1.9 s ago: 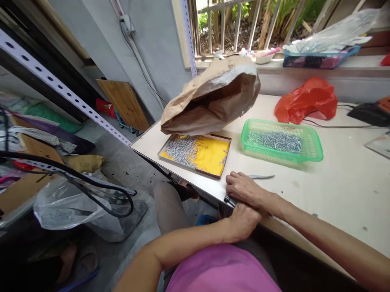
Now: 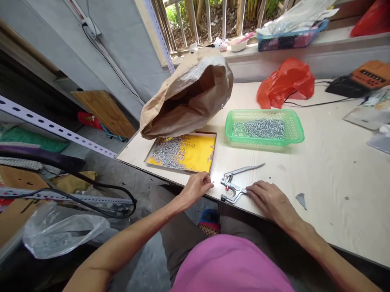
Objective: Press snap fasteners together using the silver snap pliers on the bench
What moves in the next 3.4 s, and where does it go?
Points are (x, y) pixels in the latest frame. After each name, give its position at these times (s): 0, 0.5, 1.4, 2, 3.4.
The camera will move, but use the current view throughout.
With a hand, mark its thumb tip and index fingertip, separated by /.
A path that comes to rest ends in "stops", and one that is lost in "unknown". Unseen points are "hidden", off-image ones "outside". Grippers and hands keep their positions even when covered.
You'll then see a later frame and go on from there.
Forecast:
silver snap pliers: (236, 183) (237, 184) (237, 180) (236, 181) (244, 179)
small silver snap fastener: (213, 183) (225, 188) (229, 188) (228, 189) hidden
left hand: (212, 185)/(210, 185) (227, 188)/(222, 189) (232, 189)/(224, 193) (233, 193)/(225, 197) (249, 193)/(251, 177)
right hand: (251, 194)/(247, 191) (250, 195)/(247, 191) (253, 190)/(248, 189) (252, 190)/(247, 189) (252, 191)/(251, 176)

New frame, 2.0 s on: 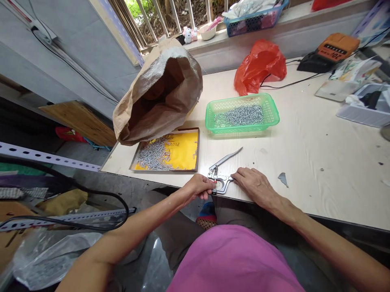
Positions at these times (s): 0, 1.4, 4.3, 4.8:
silver snap pliers: (223, 173) (231, 169) (227, 166) (227, 166)
left hand: (220, 186)/(213, 190) (234, 183)/(234, 167) unknown
right hand: (237, 179)/(233, 179) (237, 180)/(234, 166) unknown

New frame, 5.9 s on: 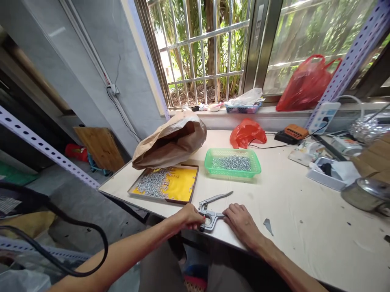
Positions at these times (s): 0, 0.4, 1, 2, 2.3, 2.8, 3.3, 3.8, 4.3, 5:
silver snap pliers: (213, 211) (213, 212) (217, 214) (218, 211) (218, 210) (217, 212) (218, 213) (217, 212) (218, 213) (229, 211)
small silver snap fastener: hidden hidden hidden (199, 207) (206, 217) (207, 219) (208, 220) (208, 219) (209, 219) hidden
left hand: (205, 221)/(200, 225) (209, 182)/(208, 186) (169, 175)/(171, 176) (199, 208)/(199, 208) (207, 216)/(204, 222) (211, 220)/(204, 226) (210, 223)/(203, 227) (211, 223)/(204, 227) (211, 218)/(204, 226) (232, 214)/(227, 210)
right hand: (226, 215)/(225, 216) (226, 214)/(225, 216) (226, 220)/(224, 217) (227, 217)/(226, 215) (228, 217)/(228, 217) (228, 216)/(228, 216) (227, 196)/(224, 190) (224, 211)/(222, 191) (229, 218)/(227, 202) (232, 211)/(235, 212)

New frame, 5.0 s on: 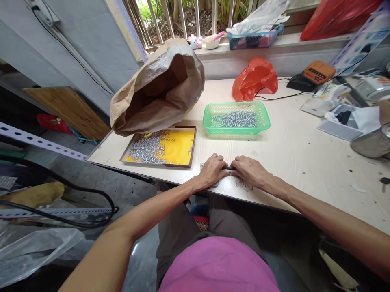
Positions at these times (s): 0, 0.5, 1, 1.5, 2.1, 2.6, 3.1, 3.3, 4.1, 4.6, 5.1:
silver snap pliers: (227, 171) (217, 170) (214, 174) (209, 179) (209, 174) (216, 173) (218, 173) (218, 173) (217, 172) (218, 174) (221, 175)
small silver snap fastener: hidden hidden hidden hidden hidden (202, 173) (209, 181) (209, 181) (209, 182) (209, 183) hidden
left hand: (231, 173)/(226, 170) (234, 187)/(236, 178) (240, 196)/(236, 186) (166, 161)/(171, 159) (162, 150)/(162, 154) (200, 172)/(200, 174) (211, 180)/(207, 187) (212, 182)/(207, 188) (210, 184)/(206, 186) (211, 184)/(205, 188) (213, 179)/(210, 177)
right hand: (231, 171)/(234, 171) (236, 160)/(236, 159) (201, 181)/(204, 183) (199, 150)/(196, 152) (225, 178)/(221, 174) (231, 178)/(226, 176) (232, 178)/(228, 176) (232, 178)/(229, 178) (233, 179)/(229, 178) (231, 183)/(224, 155) (232, 180)/(231, 168)

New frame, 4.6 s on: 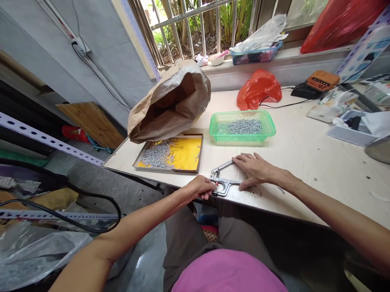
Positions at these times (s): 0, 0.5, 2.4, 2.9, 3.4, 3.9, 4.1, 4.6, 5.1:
left hand: (219, 188)/(213, 192) (221, 182)/(218, 181) (246, 201)/(250, 193) (194, 156)/(197, 158) (173, 146)/(176, 147) (217, 180)/(216, 183) (218, 180)/(215, 185) (220, 185)/(213, 191) (218, 186)/(214, 192)
right hand: (240, 188)/(231, 160) (240, 185)/(239, 173) (205, 186)/(210, 191) (241, 117)/(241, 109) (238, 188)/(233, 181) (239, 184)/(236, 184) (238, 184)/(237, 185) (238, 183)/(239, 186) (237, 190)/(234, 162)

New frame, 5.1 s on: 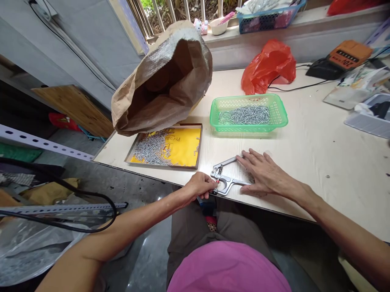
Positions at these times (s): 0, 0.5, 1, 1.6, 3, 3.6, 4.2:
silver snap pliers: (227, 177) (227, 177) (239, 174) (241, 178) (226, 179) (224, 175) (225, 173)
small silver snap fastener: hidden hidden hidden hidden hidden (203, 159) (214, 181)
left hand: (219, 185)/(214, 191) (220, 184)/(214, 192) (239, 185)/(240, 167) (240, 184)/(240, 177) (195, 157)/(192, 157) (200, 161)/(202, 161) (217, 182)/(212, 186)
right hand: (240, 189)/(237, 158) (239, 183)/(237, 162) (244, 184)/(241, 163) (246, 184)/(250, 179) (236, 107)/(237, 101) (238, 186)/(239, 189) (240, 182)/(241, 184)

